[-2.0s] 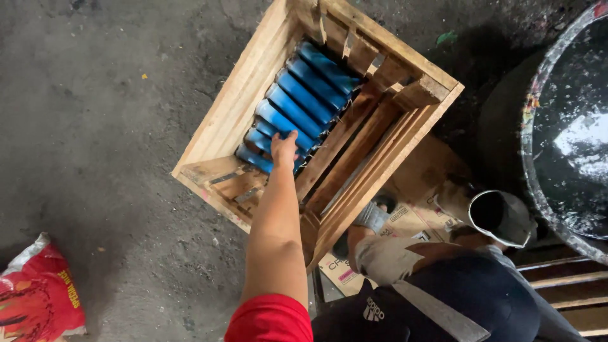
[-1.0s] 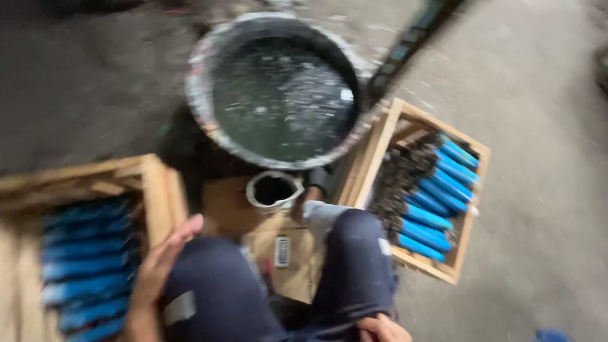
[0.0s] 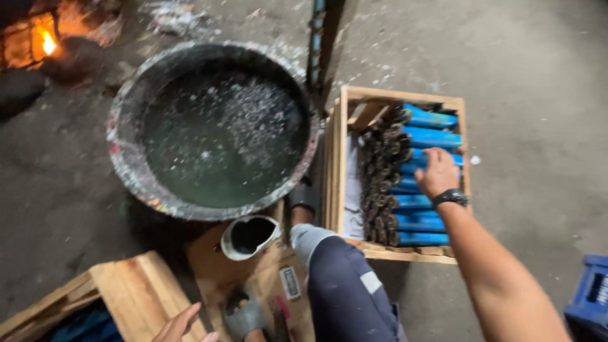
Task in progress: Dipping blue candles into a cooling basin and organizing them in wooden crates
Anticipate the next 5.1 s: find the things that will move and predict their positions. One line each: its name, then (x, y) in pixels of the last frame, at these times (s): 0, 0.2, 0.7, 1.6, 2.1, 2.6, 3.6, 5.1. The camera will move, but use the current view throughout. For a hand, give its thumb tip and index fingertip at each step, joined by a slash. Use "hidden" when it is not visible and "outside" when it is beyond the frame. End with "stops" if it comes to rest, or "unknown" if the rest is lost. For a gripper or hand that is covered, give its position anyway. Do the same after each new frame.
blue tube candle mold: (434, 159) (433, 159) (435, 161) (431, 222) outside outside (226, 244) (245, 239)
left hand: (215, 334)/(197, 302) (217, 334)/(200, 302) (220, 335)/(204, 305) outside outside outside (231, 251)/(214, 244) (244, 254)/(226, 243)
right hand: (420, 172)/(425, 152) (426, 171)/(426, 162) (425, 167)/(421, 154) (464, 222)/(449, 224) (400, 316)/(353, 318) (369, 309)/(340, 291) outside outside

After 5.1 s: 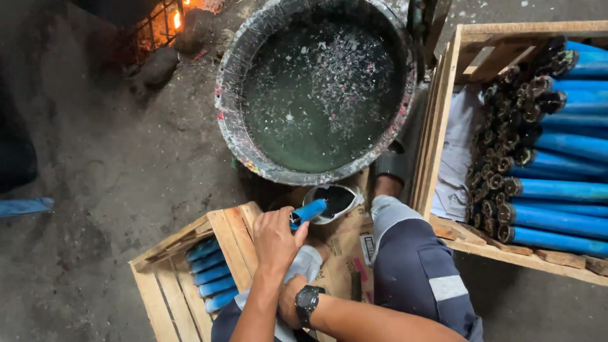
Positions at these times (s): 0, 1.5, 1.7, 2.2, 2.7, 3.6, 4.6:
blue tube candle mold: (308, 212) (281, 159) (277, 170) (309, 208) (320, 204) (304, 208) (302, 156)
left hand: (307, 225)/(292, 212) (254, 168)/(256, 172) (252, 182)/(247, 178) (305, 220)/(293, 204) (323, 215)/(315, 203) (295, 223)/(284, 205) (295, 166)/(284, 151)
right hand: (283, 307)/(281, 302) (269, 307)/(271, 303) (272, 309)/(272, 299) (276, 309)/(276, 300) (287, 308)/(285, 291) (277, 308)/(277, 299) (265, 305)/(264, 300)

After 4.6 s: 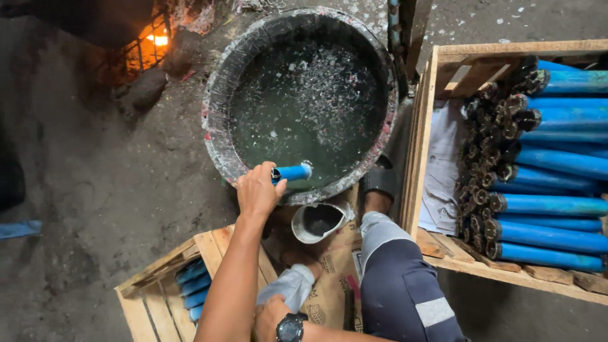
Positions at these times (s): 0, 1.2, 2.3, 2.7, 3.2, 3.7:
blue tube candle mold: (291, 173) (312, 217) (291, 221) (294, 171) (293, 166) (282, 209)
left hand: (284, 182)/(273, 168) (315, 228)/(306, 217) (283, 235)/(270, 218) (289, 181)/(275, 169) (286, 176)/(274, 166) (269, 224)/(255, 211)
right hand: (257, 327)/(256, 321) (268, 332)/(270, 322) (270, 328)/(269, 316) (263, 324)/(260, 317) (265, 325)/(263, 321) (267, 324)/(266, 311)

